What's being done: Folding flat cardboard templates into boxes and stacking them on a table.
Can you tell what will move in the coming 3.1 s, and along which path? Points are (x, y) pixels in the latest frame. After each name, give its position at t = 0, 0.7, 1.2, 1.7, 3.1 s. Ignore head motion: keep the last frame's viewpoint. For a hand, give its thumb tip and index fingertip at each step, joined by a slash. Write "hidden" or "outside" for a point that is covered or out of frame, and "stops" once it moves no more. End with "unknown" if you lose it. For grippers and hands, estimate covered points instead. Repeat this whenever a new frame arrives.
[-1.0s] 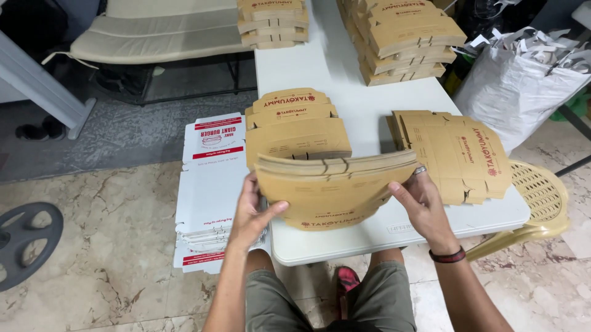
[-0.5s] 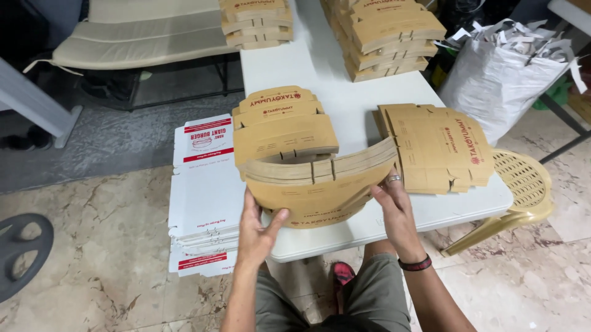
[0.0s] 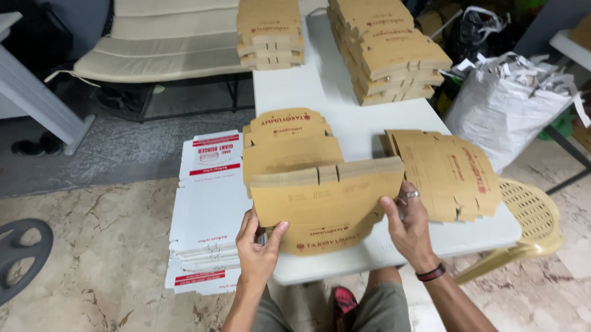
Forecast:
bundle of brown Takoyummy cardboard templates: (327, 205) (290, 130) (292, 137) stops
left hand: (283, 223)/(267, 201) (261, 123)/(248, 131) (296, 87)/(278, 80) (304, 95)/(287, 111) (421, 190)/(413, 177)
right hand: (386, 200)/(389, 177) (326, 106)/(336, 110) (310, 183)/(309, 182) (289, 179)/(294, 185) (465, 158)/(486, 162)

